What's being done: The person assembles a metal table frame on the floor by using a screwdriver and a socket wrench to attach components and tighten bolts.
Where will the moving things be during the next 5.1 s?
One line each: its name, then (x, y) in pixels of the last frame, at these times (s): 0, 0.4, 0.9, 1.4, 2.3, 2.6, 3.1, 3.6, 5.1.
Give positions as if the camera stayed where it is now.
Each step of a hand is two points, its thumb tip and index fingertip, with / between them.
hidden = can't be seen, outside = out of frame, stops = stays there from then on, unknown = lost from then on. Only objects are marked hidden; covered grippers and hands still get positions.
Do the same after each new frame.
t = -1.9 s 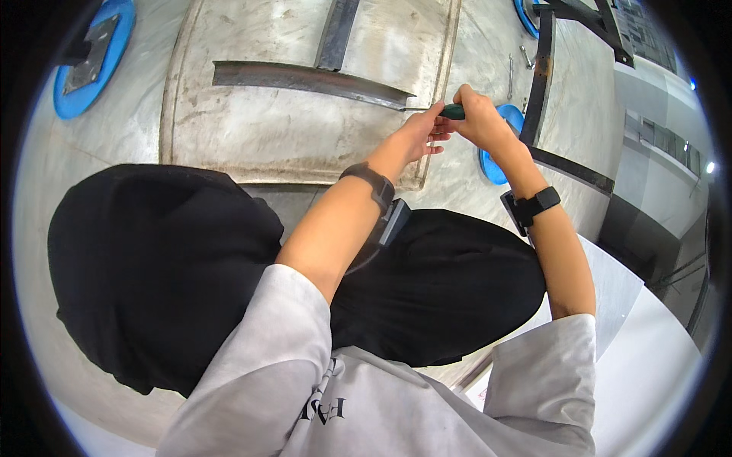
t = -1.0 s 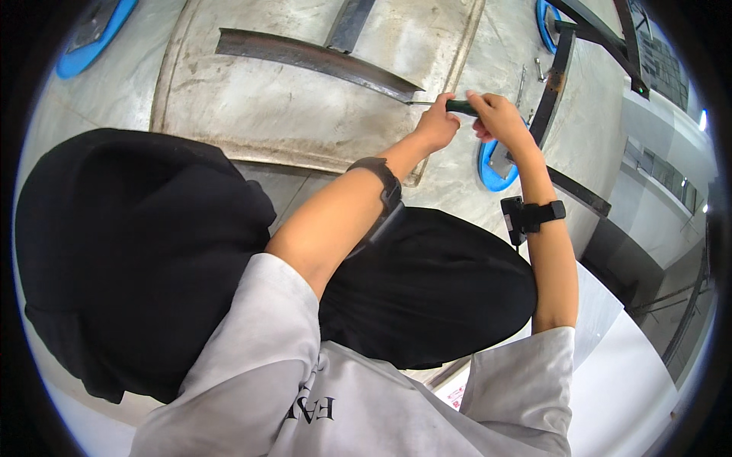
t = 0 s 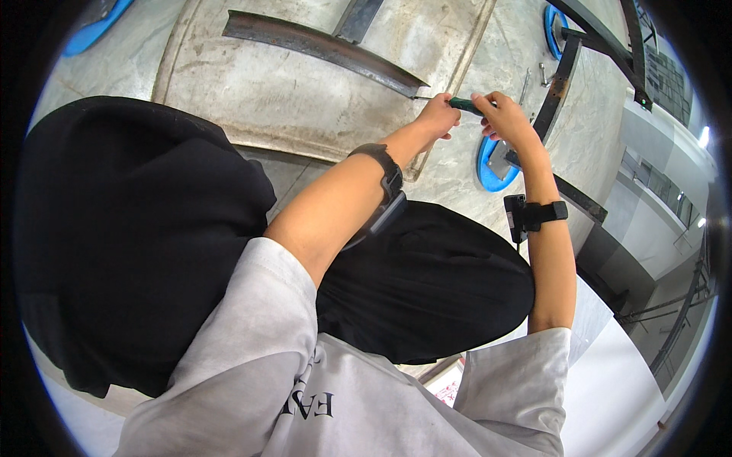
left hand: (459, 116)/(456, 104) (465, 113)/(459, 102) (462, 115)/(457, 102) (464, 115)/(460, 105) (460, 118)/(461, 107) (461, 115)/(461, 107) (462, 114)/(462, 106) (459, 116)/(456, 104) (426, 105)/(416, 97)

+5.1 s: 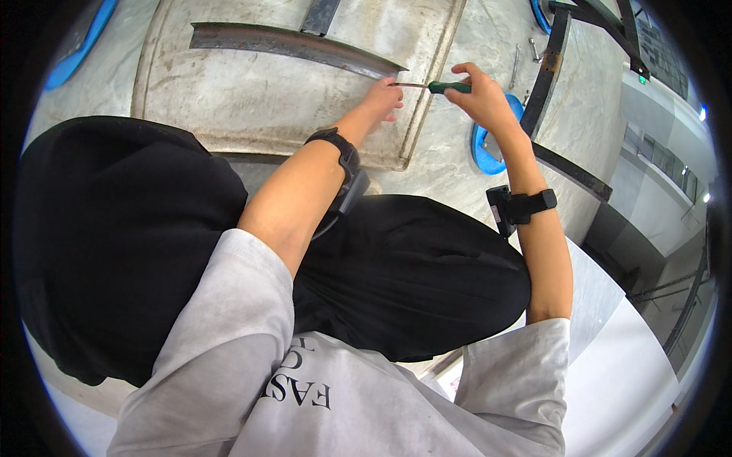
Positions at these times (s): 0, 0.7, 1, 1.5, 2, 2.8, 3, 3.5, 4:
green-handled screwdriver: (437, 87) (435, 88) (447, 90) (405, 71) (398, 68) stops
left hand: (406, 89)/(396, 83) (405, 89)/(395, 83) (404, 93)/(399, 87) (376, 111)/(375, 103) (376, 65)/(389, 74) stops
right hand: (448, 83)/(455, 76) (448, 90)/(456, 72) (465, 92)/(469, 78) (424, 77)/(426, 70) (416, 78)/(414, 65) (417, 81)/(416, 66) stops

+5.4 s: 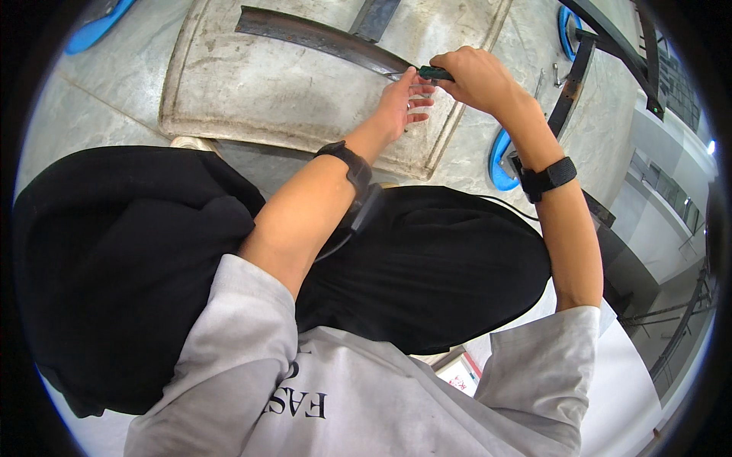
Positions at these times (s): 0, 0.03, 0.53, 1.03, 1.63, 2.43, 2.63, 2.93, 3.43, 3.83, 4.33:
green-handled screwdriver: (428, 72) (427, 72) (435, 75) (431, 73) (434, 76) (433, 75) (437, 77) (438, 80) (435, 81) (436, 83) (445, 85)
left hand: (412, 72)/(429, 86) (413, 71)/(428, 85) (419, 72)/(430, 84) (416, 68)/(428, 82) (418, 70)/(432, 80) (420, 70)/(433, 82) (422, 71)/(434, 83) (422, 73)/(434, 83) (422, 74)/(433, 83) (421, 73)/(433, 83) (388, 72)/(402, 81)
right hand: (442, 82)/(447, 71) (444, 82)/(447, 71) (452, 81)/(466, 91) (457, 72)/(468, 69) (453, 73)/(464, 64) (451, 81)/(467, 79) (456, 81)/(469, 70) (454, 83)/(465, 74) (454, 89)/(464, 80) (454, 91)/(464, 84) (463, 98)/(471, 87)

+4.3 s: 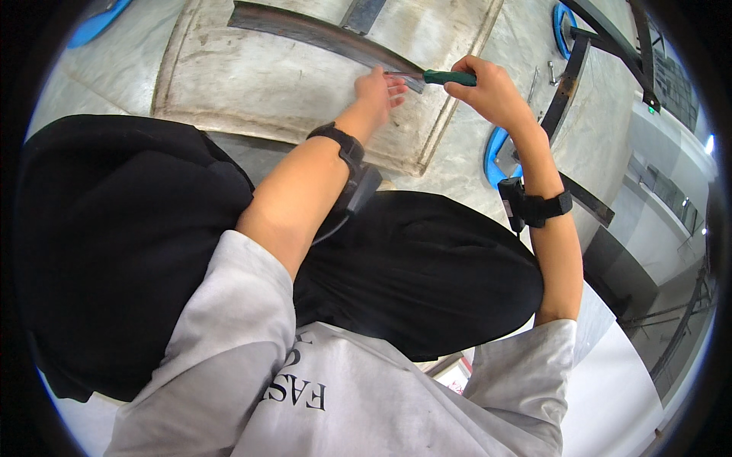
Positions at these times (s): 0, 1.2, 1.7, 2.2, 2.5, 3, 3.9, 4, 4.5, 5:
green-handled screwdriver: (433, 77) (421, 63) (370, 47) (337, 30) (343, 26) (343, 27) (335, 30) (338, 28) (337, 32) (328, 25)
left hand: (379, 68)/(393, 77) (378, 63)/(399, 77) (329, 38)/(355, 39) (302, 29)/(330, 25) (308, 28)/(335, 24) (306, 28)/(332, 24) (300, 29)/(327, 25) (301, 29)/(328, 25) (299, 32)/(328, 27) (293, 30)/(323, 26)
right hand: (452, 88)/(461, 78) (441, 72)/(449, 65) (388, 61)/(397, 46) (357, 35)/(363, 21) (364, 32)/(368, 20) (364, 33)/(368, 20) (361, 38)/(361, 20) (364, 37)/(363, 19) (367, 41)/(357, 21) (352, 29)/(346, 10)

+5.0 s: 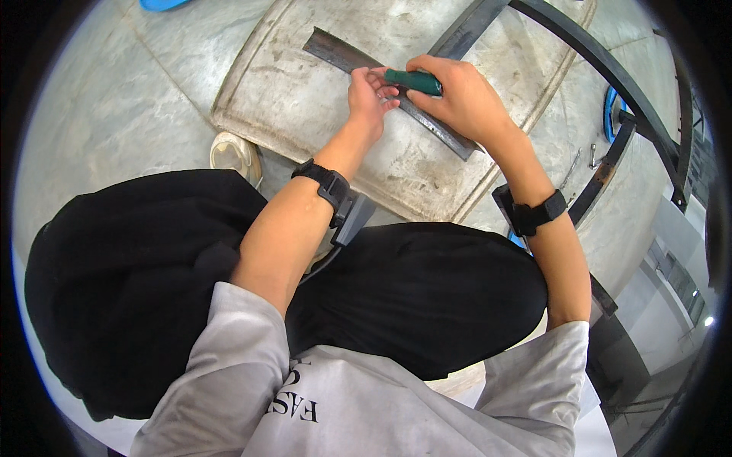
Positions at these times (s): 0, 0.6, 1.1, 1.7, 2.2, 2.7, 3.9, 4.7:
green-handled screwdriver: (398, 78) (370, 43) (378, 63) (383, 72) (373, 62) (381, 60) (380, 62) (384, 67)
left hand: (363, 70)/(392, 75) (353, 77)/(378, 93) (362, 86)/(387, 98) (379, 99)/(409, 108) (366, 64)/(390, 74) (371, 59)/(389, 71) (377, 57)/(403, 68) (382, 60)/(403, 69)
right hand: (420, 93)/(418, 71) (355, 52)/(388, 46) (387, 65)/(412, 67) (392, 86)/(400, 90) (395, 78)/(395, 68) (389, 55)/(408, 55) (379, 65)/(397, 47) (397, 72)/(406, 52)

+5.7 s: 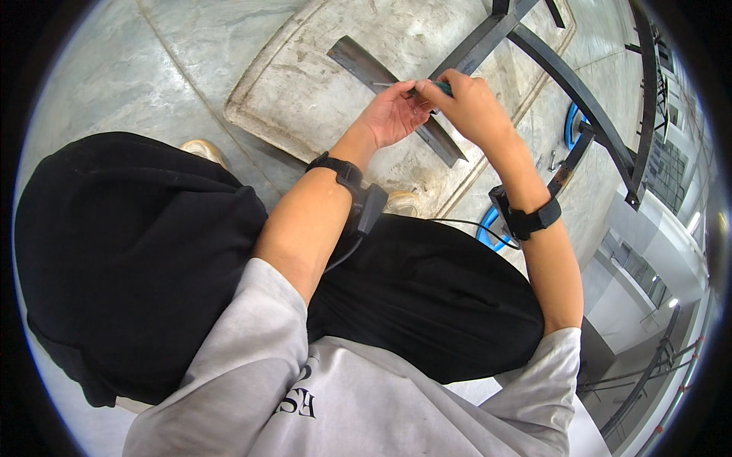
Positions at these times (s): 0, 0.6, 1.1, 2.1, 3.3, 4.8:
green-handled screwdriver: (419, 88) (419, 88) (413, 93) (468, 97) (391, 58) (368, 36)
left hand: (411, 81)/(426, 87) (412, 81)/(425, 86) (376, 82)/(398, 90) (405, 153)/(395, 159) (353, 58)/(371, 62) (373, 65)/(386, 73)
right hand: (436, 99)/(443, 86) (433, 94)/(444, 81) (435, 105)/(438, 90) (489, 102)/(497, 93) (412, 67)/(413, 53) (373, 32)/(397, 43)

